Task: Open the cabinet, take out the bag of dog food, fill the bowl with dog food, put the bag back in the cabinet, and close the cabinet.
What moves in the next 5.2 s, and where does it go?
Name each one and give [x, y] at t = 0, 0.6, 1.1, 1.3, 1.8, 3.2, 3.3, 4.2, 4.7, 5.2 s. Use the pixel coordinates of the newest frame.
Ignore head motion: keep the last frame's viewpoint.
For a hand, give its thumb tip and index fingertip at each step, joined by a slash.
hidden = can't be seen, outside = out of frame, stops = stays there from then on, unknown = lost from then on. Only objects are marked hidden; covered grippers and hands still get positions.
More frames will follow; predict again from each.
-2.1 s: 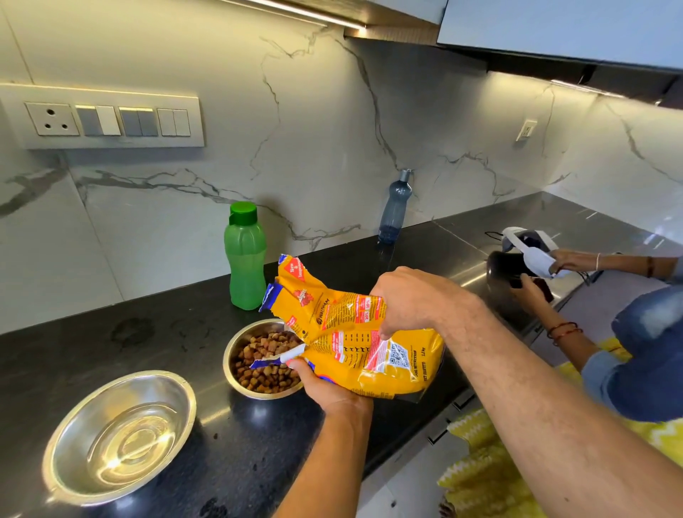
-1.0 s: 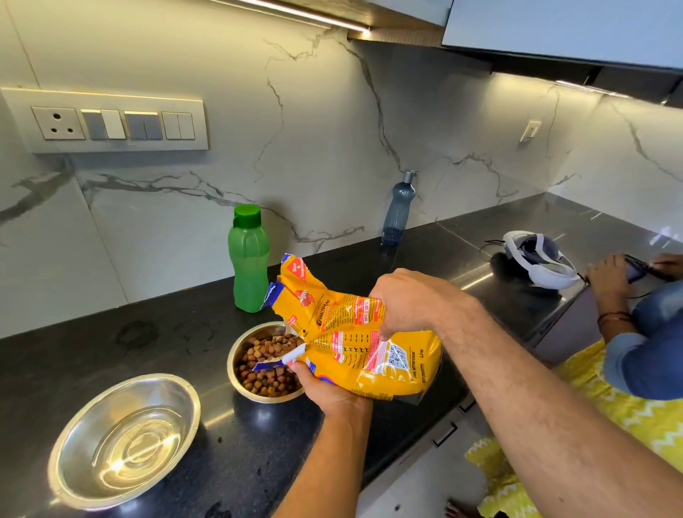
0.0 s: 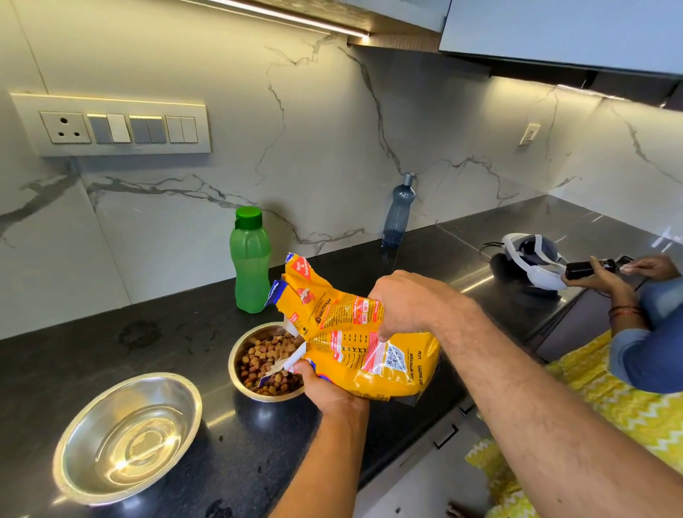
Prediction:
left hand: [300, 357]/[329, 336] [297, 354]/[326, 335] [296, 360]/[322, 340] [298, 359]/[323, 339] [299, 353]/[327, 333] [293, 364]/[318, 339] [297, 361]/[322, 338] [310, 365]/[333, 348] [315, 364]/[334, 353] [300, 366]/[324, 345]

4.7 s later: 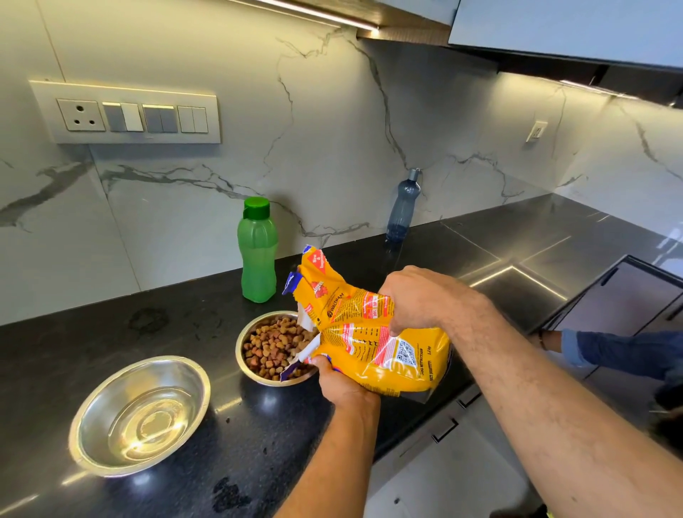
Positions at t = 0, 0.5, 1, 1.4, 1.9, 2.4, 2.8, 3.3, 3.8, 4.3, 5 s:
yellow dog food bag: [366, 332] [362, 335] [373, 352] [374, 355] [382, 370] [365, 380] [338, 347] [329, 340] [337, 360] [331, 356] [329, 259]
left hand: [320, 351]/[339, 341] [306, 351]/[329, 332] [312, 350]/[336, 337] [308, 353]/[328, 339] [315, 351]/[326, 343] [302, 365]/[309, 354] [273, 330]/[280, 320] [273, 319]/[268, 309] [288, 337]/[287, 329] [282, 337]/[277, 329] [359, 300]/[270, 256]
right hand: [384, 335]/[392, 319] [382, 338]/[391, 321] [400, 361]/[417, 352] [399, 363]/[410, 355] [410, 390]/[417, 379] [398, 400]/[398, 385] [363, 371]/[367, 360] [348, 364]/[347, 344] [357, 379]/[349, 362] [348, 368]/[343, 358] [354, 265]/[345, 263]

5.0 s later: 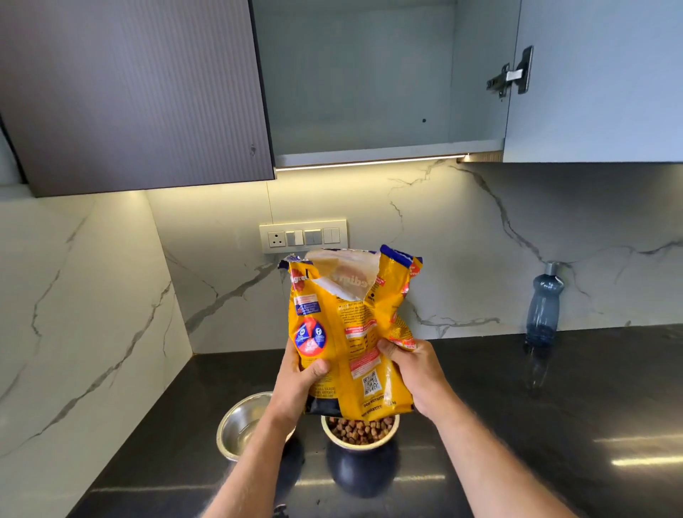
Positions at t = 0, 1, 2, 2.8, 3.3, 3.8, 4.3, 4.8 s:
yellow dog food bag: [350, 333] [365, 222] [385, 66] [415, 61] [425, 74] [432, 82] [426, 86] [439, 86]
left hand: [334, 359]/[318, 326] [347, 230]/[329, 222] [365, 47]/[354, 62] [395, 48]/[386, 59] [403, 52]/[388, 62] [402, 67]/[406, 90] [400, 77]/[413, 89] [421, 83]/[418, 111]
right hand: [376, 342]/[372, 340] [388, 243]/[383, 227] [397, 76]/[411, 74] [419, 70]/[435, 68] [435, 76]/[440, 77] [434, 103]/[436, 94] [411, 135]/[426, 102] [436, 109]/[461, 98]

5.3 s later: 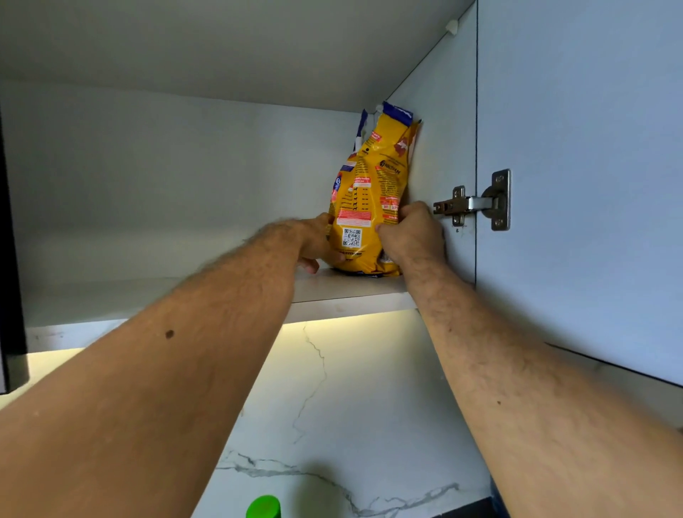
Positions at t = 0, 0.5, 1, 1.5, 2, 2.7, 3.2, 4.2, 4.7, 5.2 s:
cabinet door with instruction sheet: [582, 182] [582, 182] [582, 182] [582, 182] [582, 182] [582, 182] outside outside outside outside
left hand: [344, 260]/[336, 218] [346, 251]/[335, 223] [349, 240]/[337, 223] [280, 245]/[286, 249] [335, 304]/[323, 303] unknown
right hand: [381, 224]/[396, 214] [372, 232]/[388, 225] [386, 225]/[392, 216] [410, 255]/[409, 232] [564, 279]/[532, 250] unknown

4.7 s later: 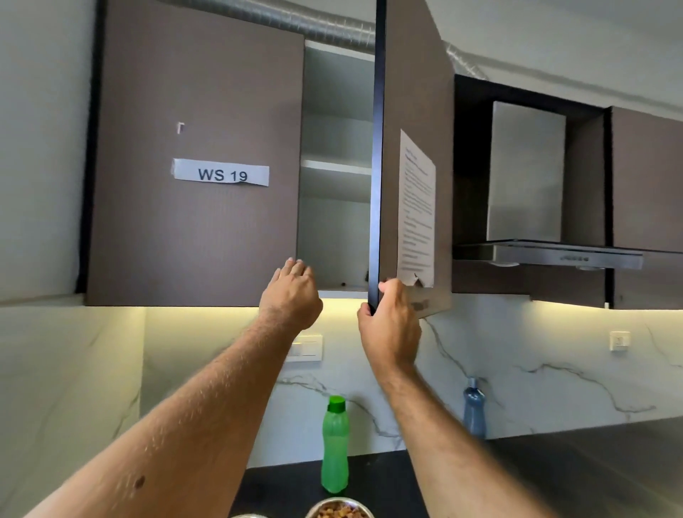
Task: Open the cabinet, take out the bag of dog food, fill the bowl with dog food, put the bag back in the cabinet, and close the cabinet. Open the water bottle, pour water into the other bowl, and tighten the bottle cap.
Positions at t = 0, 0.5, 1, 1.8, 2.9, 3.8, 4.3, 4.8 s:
cabinet door with instruction sheet: [414, 160] [384, 181] [382, 205] [369, 296] stops
green water bottle: [335, 445] [335, 445] [335, 445] [335, 445] [335, 445] [329, 466] [307, 432] [286, 470]
left hand: [306, 286]/[307, 263] [270, 297]/[273, 267] [260, 306]/[265, 275] [256, 368]/[256, 337] [302, 441]/[302, 411] [345, 413]/[329, 394] [319, 384]/[315, 369] [293, 417]/[289, 398]
right hand: [364, 306]/[379, 292] [328, 320]/[316, 284] [317, 321]/[308, 289] [321, 386]/[307, 358] [343, 451]/[345, 432] [325, 448]/[338, 425] [302, 422]/[321, 399] [263, 473]/[293, 433]

